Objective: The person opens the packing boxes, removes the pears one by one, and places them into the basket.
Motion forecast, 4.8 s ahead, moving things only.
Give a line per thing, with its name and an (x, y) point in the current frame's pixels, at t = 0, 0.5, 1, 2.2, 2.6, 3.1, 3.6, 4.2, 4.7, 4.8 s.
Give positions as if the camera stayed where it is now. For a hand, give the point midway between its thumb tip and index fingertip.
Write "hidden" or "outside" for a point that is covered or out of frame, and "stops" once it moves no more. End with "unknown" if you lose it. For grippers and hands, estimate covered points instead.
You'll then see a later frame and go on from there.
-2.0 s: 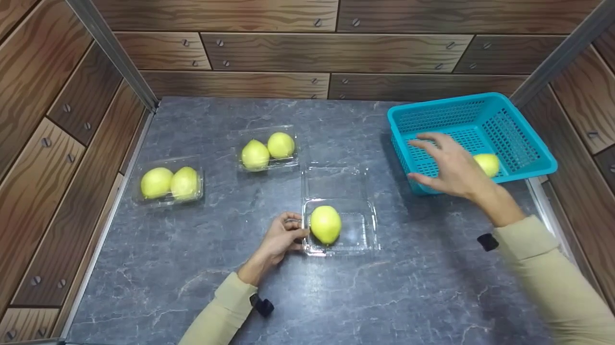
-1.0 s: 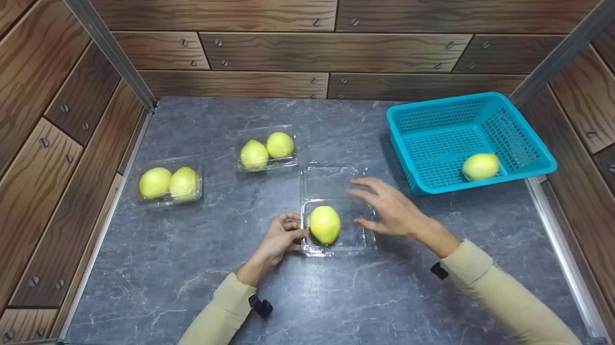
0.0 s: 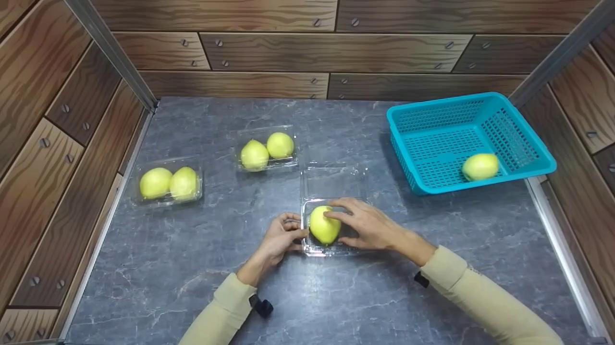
yellow-green pear: (325, 224) (325, 224) (325, 225) (321, 227) (321, 226) (322, 226) (329, 222) (348, 210) (369, 197) (374, 193)
right hand: (341, 231) (339, 233) (335, 235) (325, 236) (326, 235) (326, 236) (335, 231) (353, 221) (373, 209) (378, 205)

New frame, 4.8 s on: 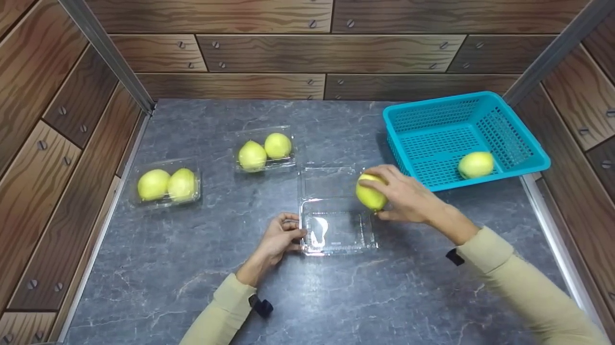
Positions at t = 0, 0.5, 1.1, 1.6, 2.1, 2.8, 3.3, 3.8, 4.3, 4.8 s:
yellow-green pear: (372, 192) (399, 176) (434, 158) (450, 156) (453, 157) (457, 159) (463, 160) (462, 160) (460, 163) (458, 165)
right hand: (375, 204) (401, 187) (433, 168) (448, 163) (449, 163) (454, 166) (461, 165) (461, 164) (458, 167) (455, 170)

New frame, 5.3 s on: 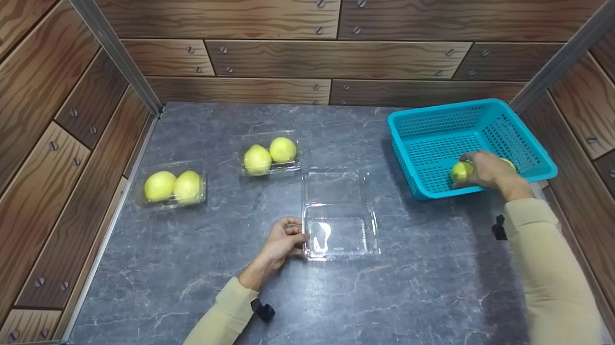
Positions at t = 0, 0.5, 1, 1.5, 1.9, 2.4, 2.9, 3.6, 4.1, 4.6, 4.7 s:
right hand: (460, 177) (463, 173) (469, 167) (461, 169) (448, 173) (425, 187) (401, 206) (377, 226) (360, 240) (352, 249) (351, 250)

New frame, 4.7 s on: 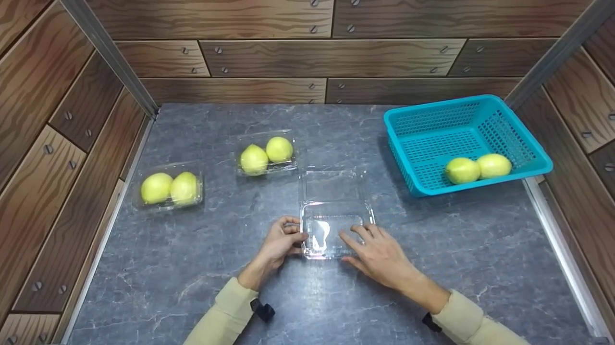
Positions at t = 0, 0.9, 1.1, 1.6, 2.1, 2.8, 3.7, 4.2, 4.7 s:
open clear plastic clamshell box: (336, 212) (337, 211) (337, 210) (340, 207) (342, 202) (345, 191) (345, 177) (347, 170) (348, 163)
left hand: (314, 233) (315, 232) (315, 232) (317, 228) (321, 221) (326, 209) (327, 194) (328, 185) (330, 177)
right hand: (349, 248) (356, 252) (355, 253) (354, 251) (358, 244) (360, 232) (360, 216) (361, 207) (365, 198)

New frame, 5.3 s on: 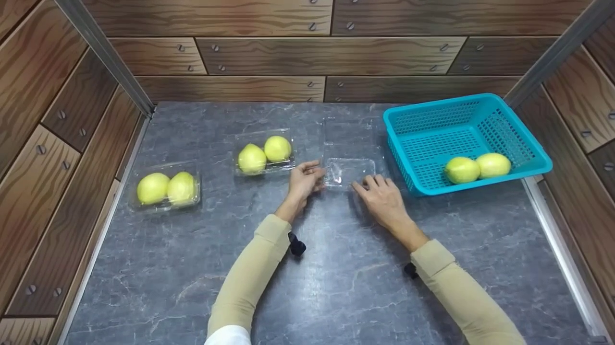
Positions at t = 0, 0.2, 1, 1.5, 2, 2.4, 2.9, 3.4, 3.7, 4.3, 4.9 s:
open clear plastic clamshell box: (349, 155) (350, 152) (351, 146) (351, 142) stops
left hand: (331, 173) (332, 175) (333, 172) (334, 168) (334, 166) (333, 165) (322, 170) (299, 169) (287, 171) (272, 171) (269, 170)
right hand: (365, 190) (365, 187) (366, 179) (366, 175) (367, 172) (366, 169) (349, 171) (331, 171) (316, 175) (298, 170) (299, 168)

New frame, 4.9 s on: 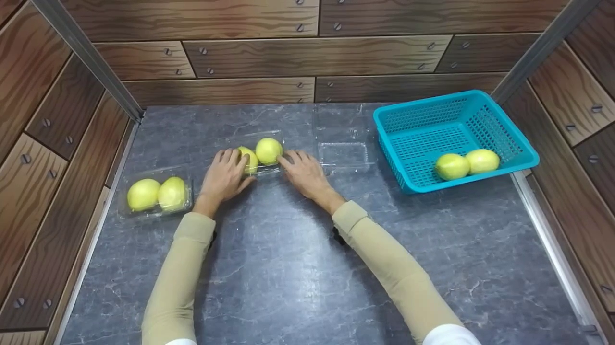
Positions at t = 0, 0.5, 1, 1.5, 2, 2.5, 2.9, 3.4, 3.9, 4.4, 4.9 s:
closed clear box with two pears: (256, 156) (256, 158) (259, 162) (261, 169) (265, 177) (269, 184) (273, 191) (278, 196) (284, 200) (290, 203) (296, 205)
left hand: (261, 173) (262, 175) (264, 180) (267, 186) (271, 194) (274, 202) (277, 208) (282, 213) (287, 217) (292, 220) (297, 220)
right hand: (291, 169) (291, 170) (293, 174) (296, 182) (300, 192) (303, 202) (306, 209) (310, 216) (314, 223) (319, 227) (323, 229)

